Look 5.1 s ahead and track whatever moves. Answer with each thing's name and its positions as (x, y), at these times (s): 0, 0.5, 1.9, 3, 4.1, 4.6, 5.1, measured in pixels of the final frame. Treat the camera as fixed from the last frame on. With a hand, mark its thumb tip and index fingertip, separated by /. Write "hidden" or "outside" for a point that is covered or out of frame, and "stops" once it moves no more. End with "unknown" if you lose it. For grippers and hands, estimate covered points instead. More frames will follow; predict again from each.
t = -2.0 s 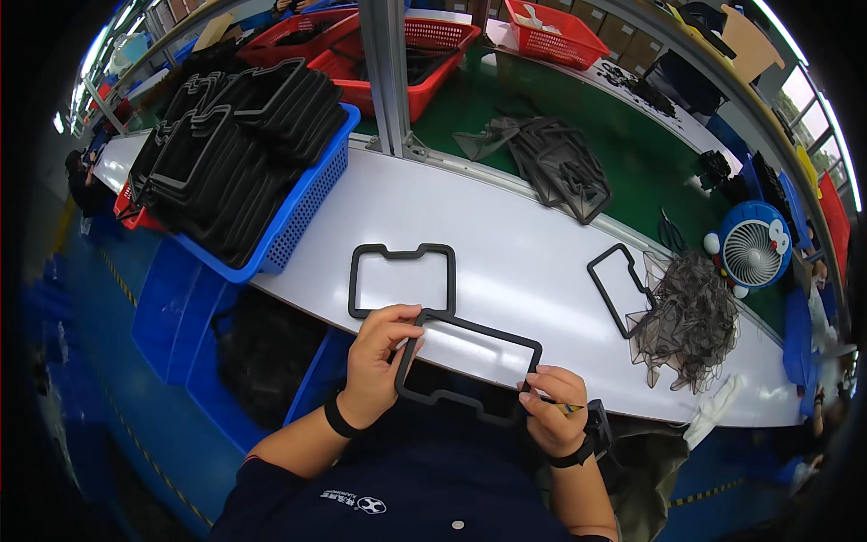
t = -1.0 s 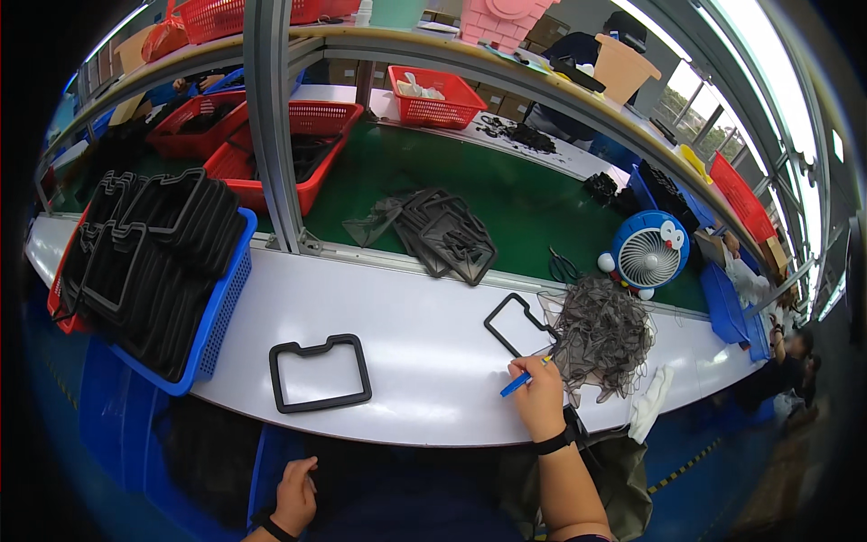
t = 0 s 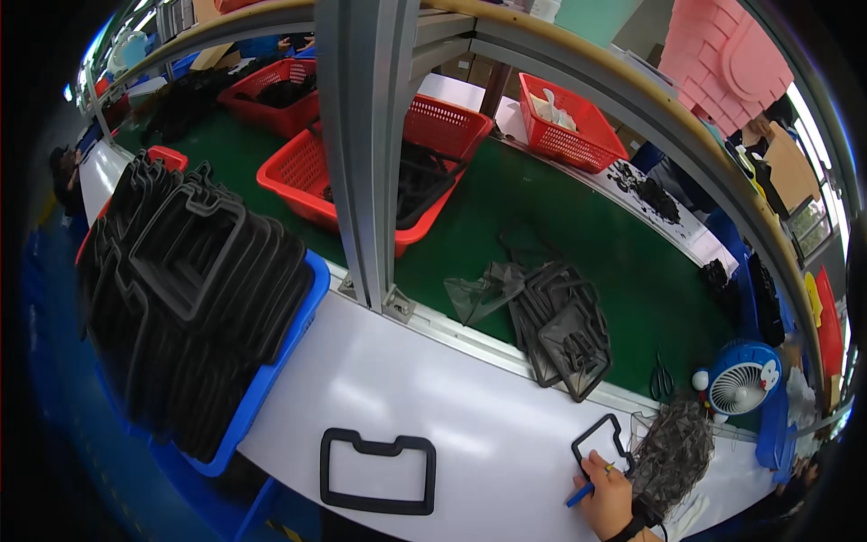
blue trimming knife with yellow tip: (584, 491) (577, 495) outside (676, 471) outside outside outside
left hand: (318, 528)/(315, 518) (316, 513)/(313, 502) (453, 540)/(464, 515) (431, 540)/(440, 509) (457, 541)/(460, 541) (451, 540)/(454, 541) (435, 540)/outside
right hand: (580, 483)/(587, 465) (577, 489)/(582, 467) outside (673, 462)/(677, 462) outside outside outside

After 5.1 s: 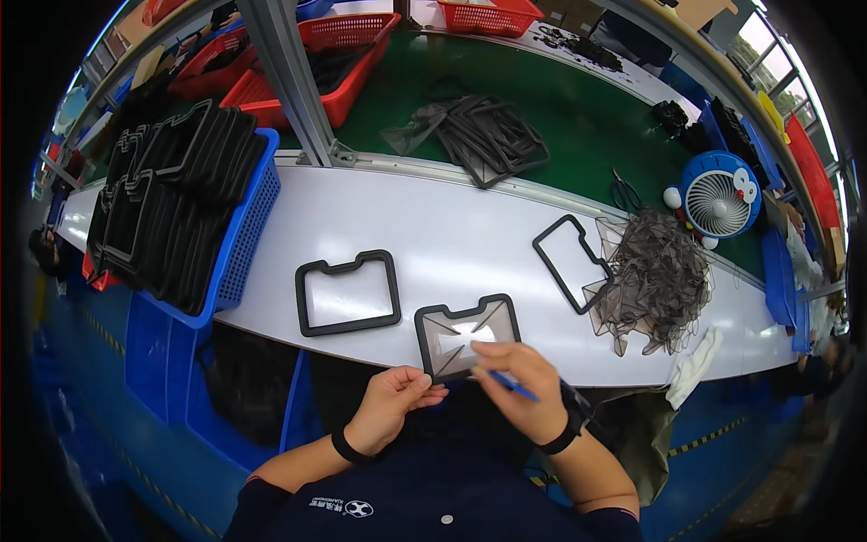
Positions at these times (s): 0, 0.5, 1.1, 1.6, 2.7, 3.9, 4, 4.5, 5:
blue trimming knife with yellow tip: (509, 383) (468, 407) (600, 302) (677, 283) (538, 347) (515, 377) (513, 387) (465, 421) (461, 424)
black notched rubber gasket: (469, 340) (472, 337) (465, 340) (459, 373) (461, 333) (465, 328) (466, 330) (471, 343) (472, 340)
gray translucent film scrap: (467, 341) (472, 340) (544, 298) hidden hidden hidden hidden hidden hidden
left hand: (423, 376)/(430, 382) (429, 380)/(438, 383) (409, 378)/(414, 384) (404, 382)/(408, 387) (402, 354)/(401, 321) (412, 345)/(429, 335) (421, 351)/(433, 341) (422, 365)/(437, 355) (426, 364)/(439, 354)
right hand: (480, 372)/(486, 363) (450, 398)/(450, 386) (594, 283)/(595, 279) (674, 257)/(678, 249) (508, 341)/(530, 333) (504, 373)/(495, 358) (501, 380)/(492, 350) (443, 399)/(446, 391) (440, 400)/(443, 391)

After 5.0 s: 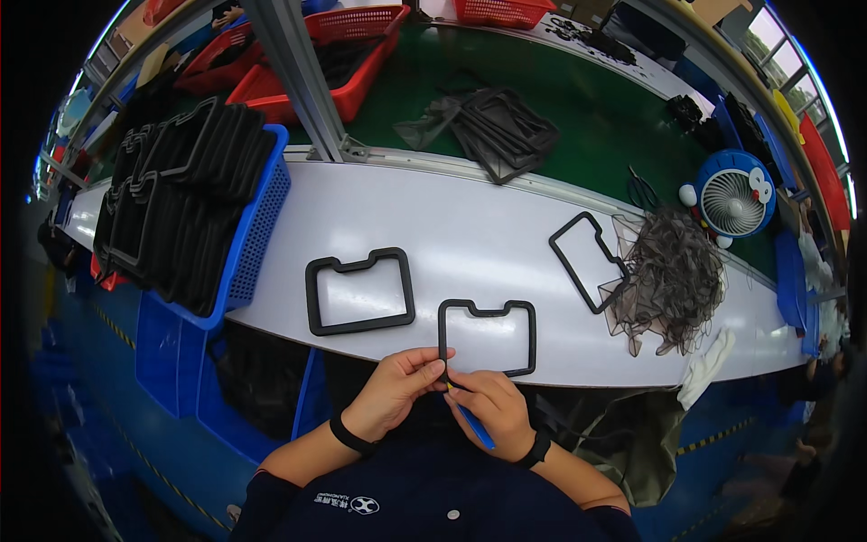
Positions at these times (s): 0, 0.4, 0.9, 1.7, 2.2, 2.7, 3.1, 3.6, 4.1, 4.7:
blue trimming knife with yellow tip: (474, 424) (623, 305) (611, 338) (569, 406) (517, 366) (464, 252) (503, 176) (548, 342) (530, 392) (477, 419)
black notched rubber gasket: (486, 340) (483, 346) (475, 361) (467, 392) (431, 373) (360, 288) stops
black notched rubber gasket: hidden hidden hidden hidden hidden hidden hidden (524, 288) (484, 350) (480, 337)
gray translucent film scrap: hidden hidden hidden hidden hidden hidden hidden (524, 288) (483, 352) (481, 339)
left hand: (439, 364)/(453, 353) (432, 374)/(441, 367) (423, 378)/(432, 364) (409, 367)/(407, 362) (369, 369)/(361, 353) (323, 319)/(309, 288) (340, 350)/(327, 321) (444, 375)/(460, 356) (438, 355)/(454, 349) (438, 365)/(453, 356)
right hand: (453, 400)/(457, 391) (620, 284)/(622, 279) (611, 316)/(606, 307) (513, 390)/(528, 398) (477, 360)/(496, 336) (436, 255)/(443, 231) (510, 178)/(502, 161) (542, 336)/(536, 318) (503, 395)/(501, 355) (455, 401)/(462, 396)

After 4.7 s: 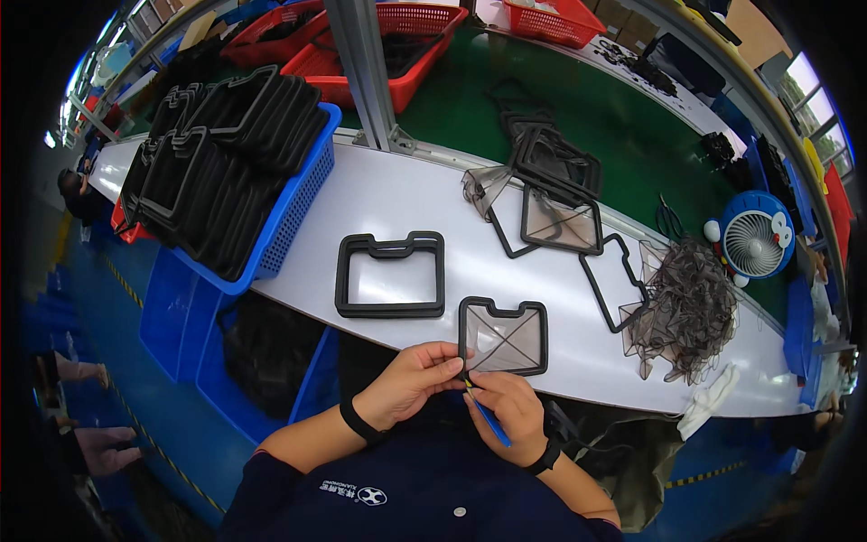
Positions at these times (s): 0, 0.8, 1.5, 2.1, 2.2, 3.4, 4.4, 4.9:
blue trimming knife with yellow tip: (489, 417) (560, 401) (612, 384) (526, 407) (525, 408) (730, 318) (551, 396) (551, 400)
black notched rubber gasket: (503, 337) (527, 351) (511, 331) (532, 328) (534, 327) (483, 344) (514, 329) (514, 334)
gray translucent film scrap: (503, 340) (527, 351) (509, 332) (532, 330) (534, 330) (699, 308) hidden hidden
left hand: (457, 360)/(472, 353) (484, 354)/(492, 344) (545, 392)/(537, 375) (482, 356)/(491, 356) (481, 356)/(490, 356) (437, 367)/(438, 366) (528, 357)/(528, 350) (519, 367)/(524, 356)
right hand: (469, 397)/(479, 392) (704, 291)/(704, 289) (597, 362)/(603, 359) (501, 384)/(516, 377) (500, 384)/(515, 377) (726, 304)/(728, 303) (527, 388)/(547, 357) (520, 397)/(531, 372)

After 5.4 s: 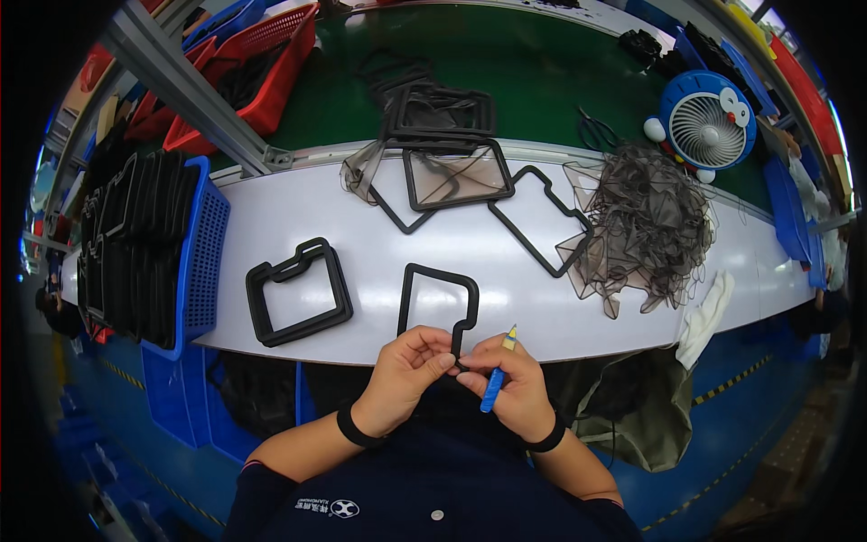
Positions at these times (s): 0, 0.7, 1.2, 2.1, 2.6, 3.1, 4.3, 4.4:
blue trimming knife with yellow tip: (497, 378) (521, 374) (595, 332) (487, 384) (495, 407) (514, 402) (493, 400) (497, 404)
black notched rubber gasket: (436, 314) (415, 326) (412, 337) (411, 330) (413, 346) (429, 349) (469, 329) (471, 335)
left hand: (450, 357)/(454, 341) (449, 358)/(451, 346) (449, 360)/(450, 347) (434, 334)/(434, 322) (415, 318)/(424, 325) (416, 322)/(440, 329) (439, 382)/(456, 359) (447, 377)/(462, 355)
right hand: (461, 381)/(463, 362) (493, 360)/(503, 358) (588, 305)/(603, 281) (455, 383)/(453, 360) (475, 400)/(464, 374) (491, 395)/(487, 372) (478, 385)/(476, 366) (480, 387)/(478, 369)

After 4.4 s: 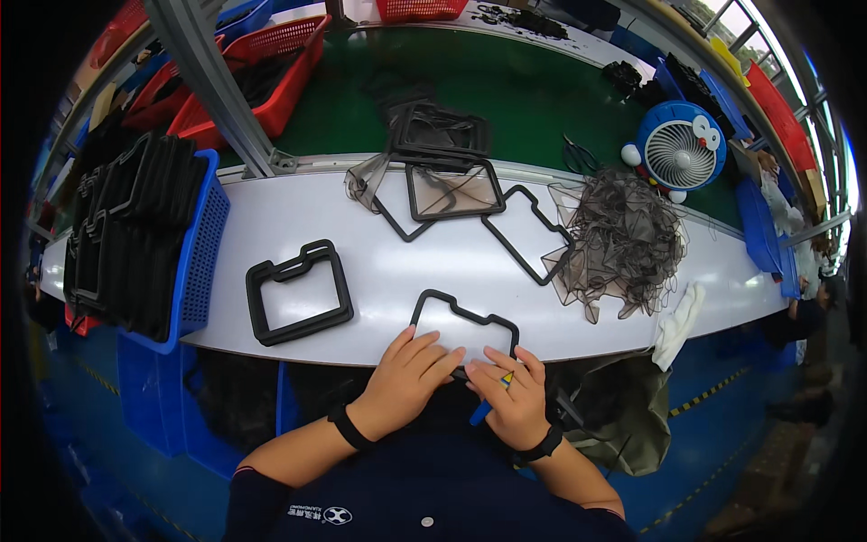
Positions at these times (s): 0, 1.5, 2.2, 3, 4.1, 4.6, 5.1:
blue trimming knife with yellow tip: (489, 401) (456, 399) (540, 333) (558, 321) (374, 296) (407, 236) (491, 254)
black notched rubber gasket: (463, 336) (422, 389) (481, 357) (462, 302) (292, 294) stops
black notched rubber gasket: (406, 202) (406, 202) (406, 202) (406, 202) (406, 202) (403, 198) (397, 221)
left hand: (440, 377)/(456, 354) (407, 394)/(402, 397) (443, 405)/(457, 408) (435, 319)/(447, 309) (258, 322)/(247, 293) (304, 343)/(293, 317) (396, 342)/(383, 290)
right hand: (472, 386)/(471, 368) (436, 390)/(438, 369) (507, 312)/(510, 301) (542, 299)/(539, 302) (350, 297)/(360, 294) (399, 234)/(402, 219) (462, 246)/(460, 231)

